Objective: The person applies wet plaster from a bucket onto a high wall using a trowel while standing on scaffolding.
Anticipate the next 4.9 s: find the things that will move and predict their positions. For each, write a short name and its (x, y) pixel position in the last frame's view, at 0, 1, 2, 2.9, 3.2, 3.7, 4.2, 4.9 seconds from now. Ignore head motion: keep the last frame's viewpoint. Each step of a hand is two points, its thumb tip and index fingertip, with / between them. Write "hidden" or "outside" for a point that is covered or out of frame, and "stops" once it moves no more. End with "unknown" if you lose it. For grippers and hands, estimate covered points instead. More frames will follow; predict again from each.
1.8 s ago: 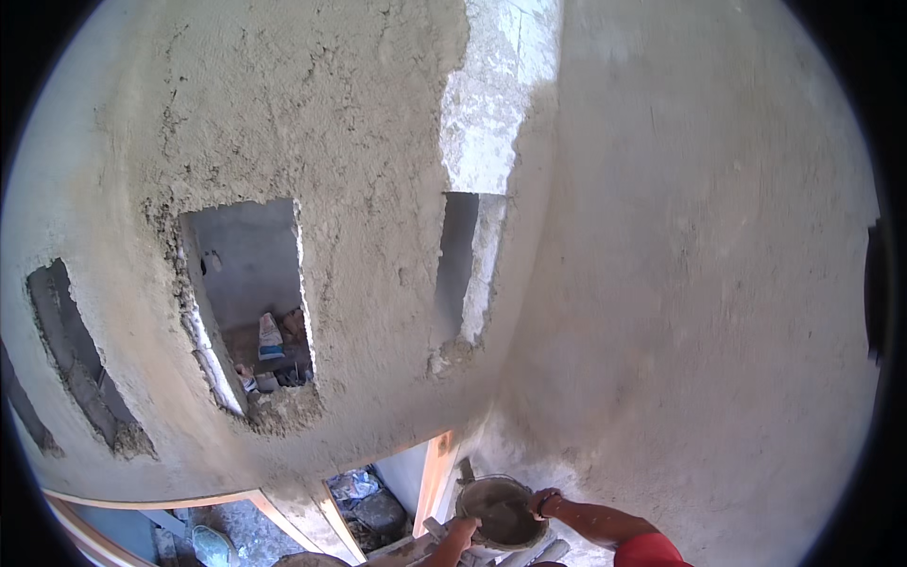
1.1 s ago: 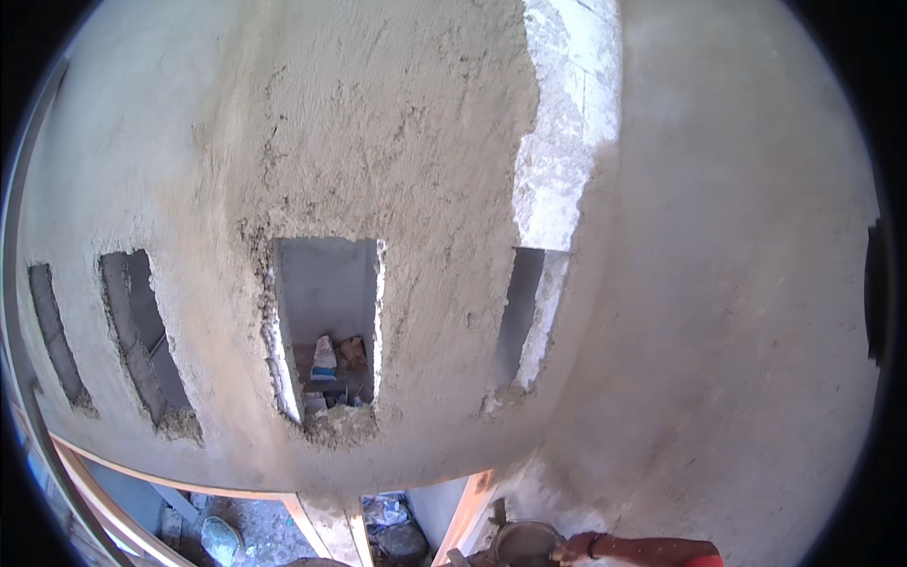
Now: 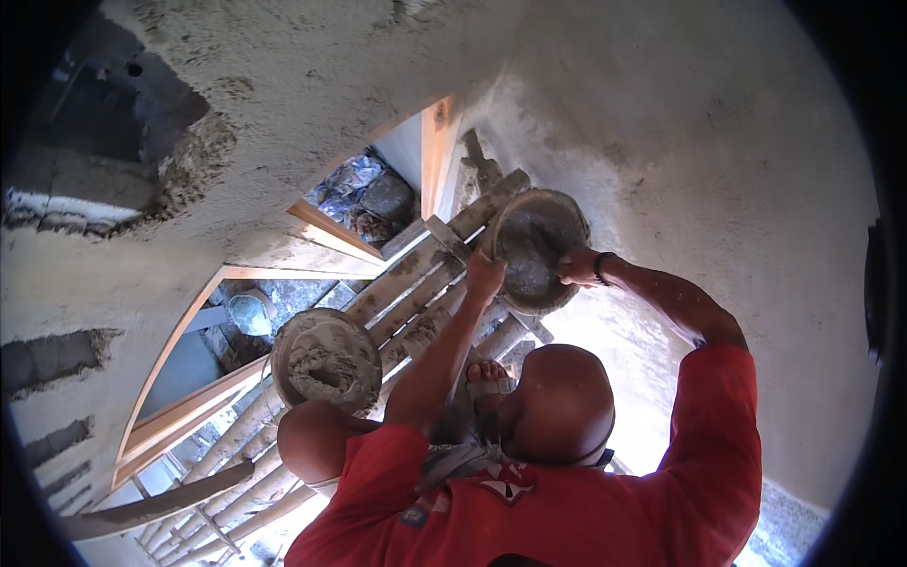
wooden-handled metal trowel: (546, 249) (535, 242) (533, 266) (540, 266) (535, 224) (534, 251) (561, 222) (549, 221)
right hand: (562, 277)/(568, 281) (565, 271)/(569, 267) (559, 282)/(565, 279) (566, 276)/(570, 274) (568, 237)/(570, 237) (555, 275)/(565, 266) (581, 235)/(585, 235) (571, 230)/(574, 228)

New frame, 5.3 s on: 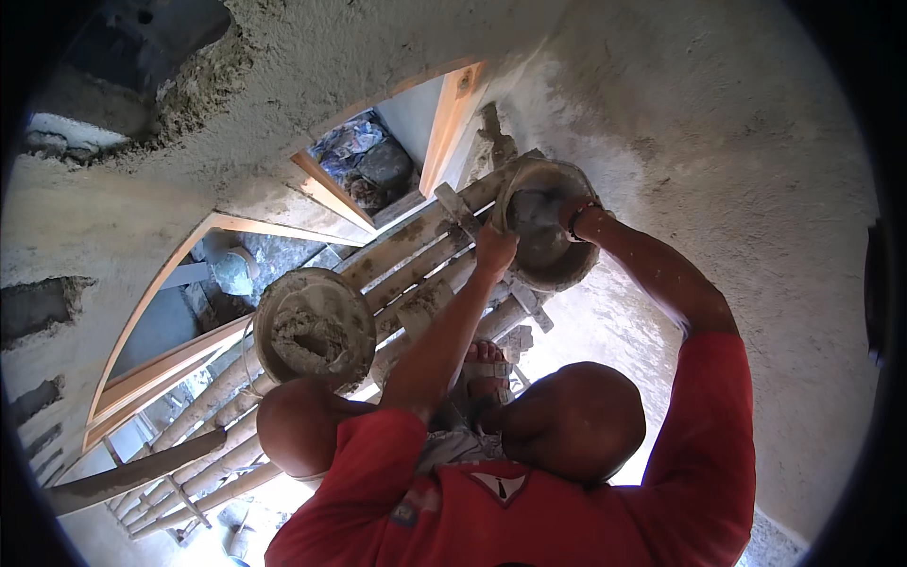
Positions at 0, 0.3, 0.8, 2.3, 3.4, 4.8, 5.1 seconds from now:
wooden-handled metal trowel: (544, 210) (551, 242) (561, 234) (571, 215) (559, 214) (555, 240) (558, 188)
right hand: (569, 220)/(572, 218) (562, 248)/(571, 247) (578, 244)/(579, 246) (594, 229)/(597, 228) (569, 246)/(573, 243) (563, 270)/(569, 270) (584, 204)/(583, 197)

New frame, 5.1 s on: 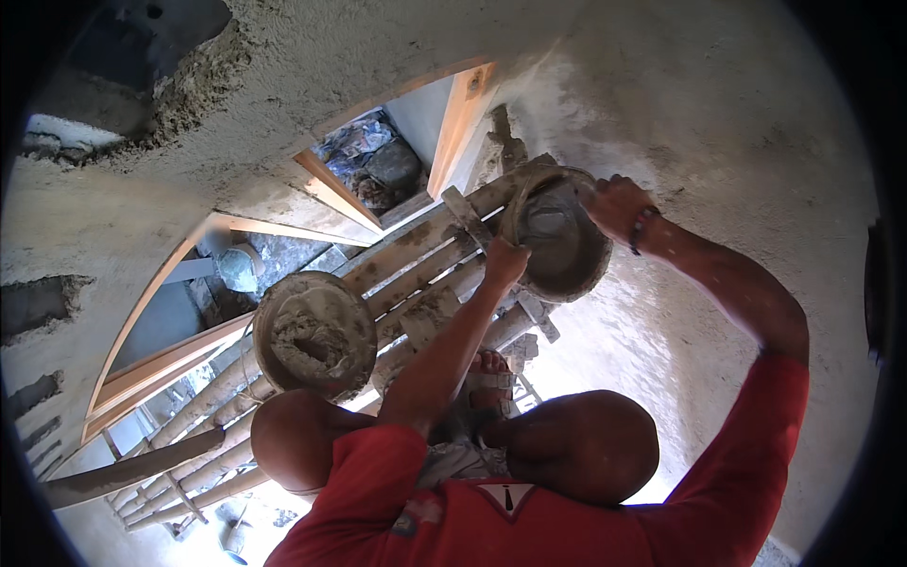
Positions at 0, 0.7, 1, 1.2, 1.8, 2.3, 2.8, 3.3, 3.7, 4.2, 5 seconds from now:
bucket of runny plaster: (557, 234) (556, 234) (560, 237) (565, 236) (557, 230) (546, 219) (552, 215) (543, 217) (552, 220) (551, 217) (562, 218)
wooden-handled metal trowel: (571, 196) (574, 228) (584, 223) (584, 243) (588, 245) (618, 263) (575, 245) (630, 281) (608, 231) (642, 227) (686, 173)
left hand: (524, 250)/(525, 232) (527, 249)/(521, 223) (531, 248)/(525, 220) (533, 249)/(528, 222) (525, 245)/(524, 237) (513, 232)/(510, 229) (521, 211)/(514, 214) (506, 232)/(499, 223) (521, 240)/(515, 232) (511, 219)/(493, 187) (561, 209)/(545, 169)
right hand: (598, 213)/(597, 206) (599, 245)/(598, 240) (616, 244)/(620, 243) (607, 280)/(610, 279) (610, 268)/(611, 262) (641, 291)/(637, 300) (594, 277)/(598, 261) (637, 299)/(629, 304) (586, 259)/(587, 256) (636, 285)/(645, 263) (680, 214)/(685, 191)

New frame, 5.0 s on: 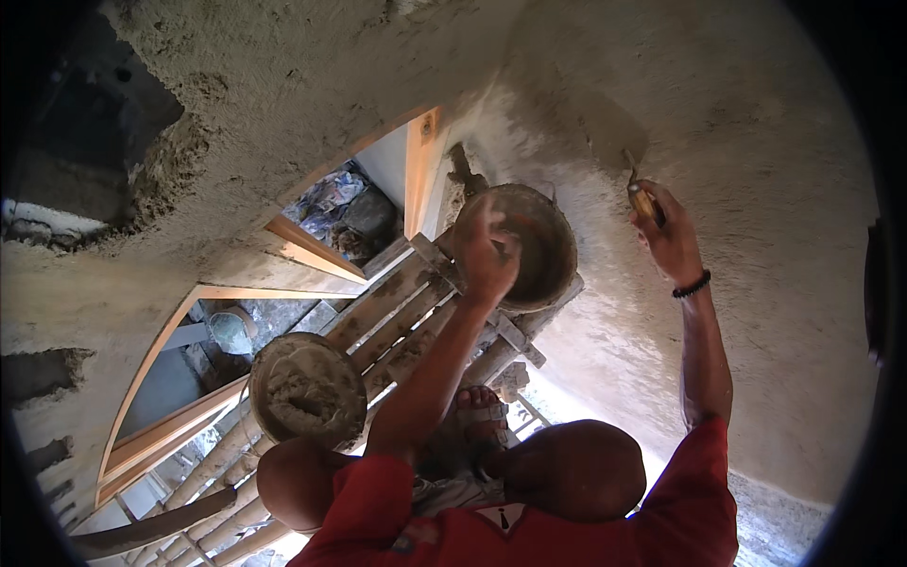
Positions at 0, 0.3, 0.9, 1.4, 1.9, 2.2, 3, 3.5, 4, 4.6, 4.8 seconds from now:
wooden-handled metal trowel: (632, 173) (558, 168) (542, 241) (587, 224) (593, 172) (560, 220) (538, 216) (559, 258) (757, 309) hidden hidden
left hand: (515, 238)/(493, 201) (549, 297)/(542, 271) (476, 281)/(471, 272) (489, 304)/(466, 280) (482, 286)/(442, 262) (495, 267)/(482, 263) (479, 257)/(473, 246) (465, 264)/(458, 241) (789, 457)/(625, 175) unknown
right hand: (632, 216)/(635, 191) (579, 195)/(578, 180) (584, 246)/(573, 228) (600, 262)/(603, 260) (591, 206)/(594, 189) (599, 248)/(597, 238) (556, 231)/(555, 227) (610, 267)/(602, 256) (791, 356)/(772, 334) unknown

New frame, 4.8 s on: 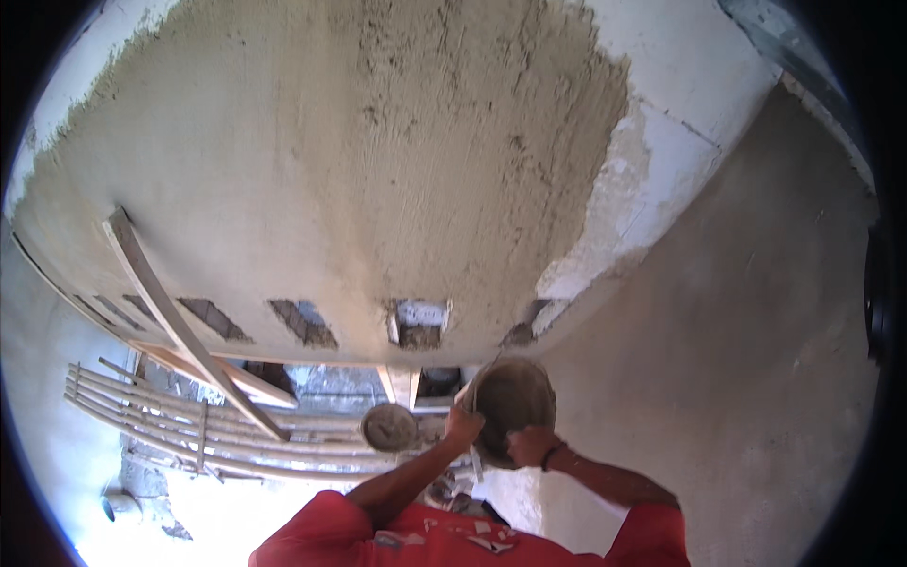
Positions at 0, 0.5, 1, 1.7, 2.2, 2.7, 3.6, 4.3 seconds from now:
bucket of runny plaster: (510, 411) (508, 424) (511, 430) (510, 442) (517, 446) (523, 449) (511, 435) (525, 443)
wooden-handled metal trowel: (510, 430) (511, 419) (516, 430) (541, 434) (532, 451) (537, 474) (542, 438) (522, 462)
left hand: (478, 419)/(473, 400) (477, 429)/(477, 406) (474, 436)/(478, 419) (476, 445)/(481, 420) (488, 449)/(484, 420) (498, 452)/(491, 425) (479, 445)/(479, 417) (493, 449)/(497, 424)
right hand: (516, 448)/(520, 445) (537, 429)/(540, 429) (542, 444)/(541, 441) (559, 449)/(564, 445) (548, 461)/(552, 459) (553, 484)/(555, 476) (559, 455)/(564, 450) (543, 473)/(544, 471)

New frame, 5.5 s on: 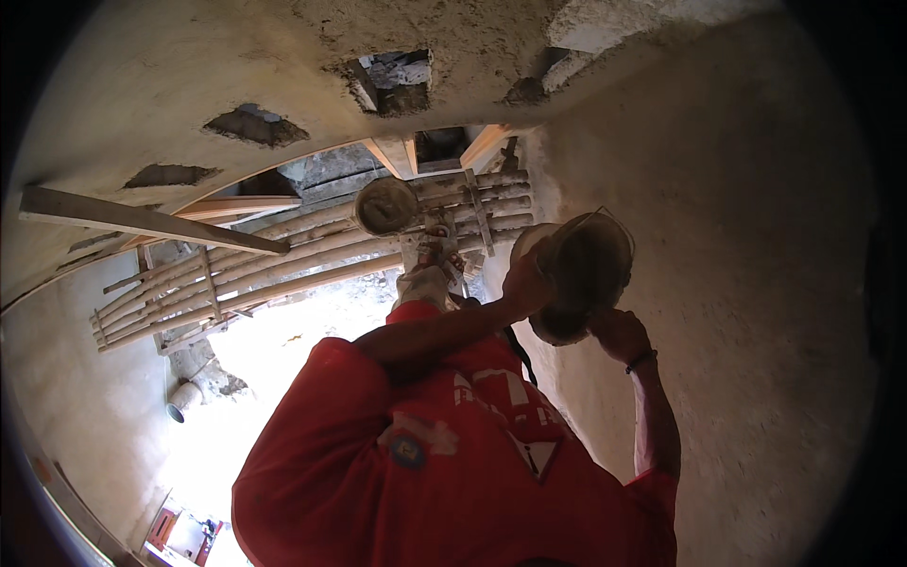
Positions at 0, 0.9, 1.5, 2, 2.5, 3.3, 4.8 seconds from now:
bucket of runny plaster: (580, 276) (551, 185) (561, 146) (526, 135) (522, 142) (565, 134) (574, 139)
wooden-handled metal trowel: (578, 310) (552, 201) (567, 165) (594, 154) (689, 62) (567, 153) (580, 159)
left hand: (549, 276)/(544, 237) (508, 191)/(513, 150) (517, 156)/(519, 128) (487, 161)/(483, 133) (484, 163)/(479, 137) (522, 148)/(521, 124) (533, 148)/(531, 114)
right hand: (596, 326)/(596, 317) (576, 229)/(579, 221) (601, 202)/(608, 188) (665, 181)/(658, 149) (726, 104)/(724, 77) (606, 190)/(608, 172) (608, 182)/(604, 172)

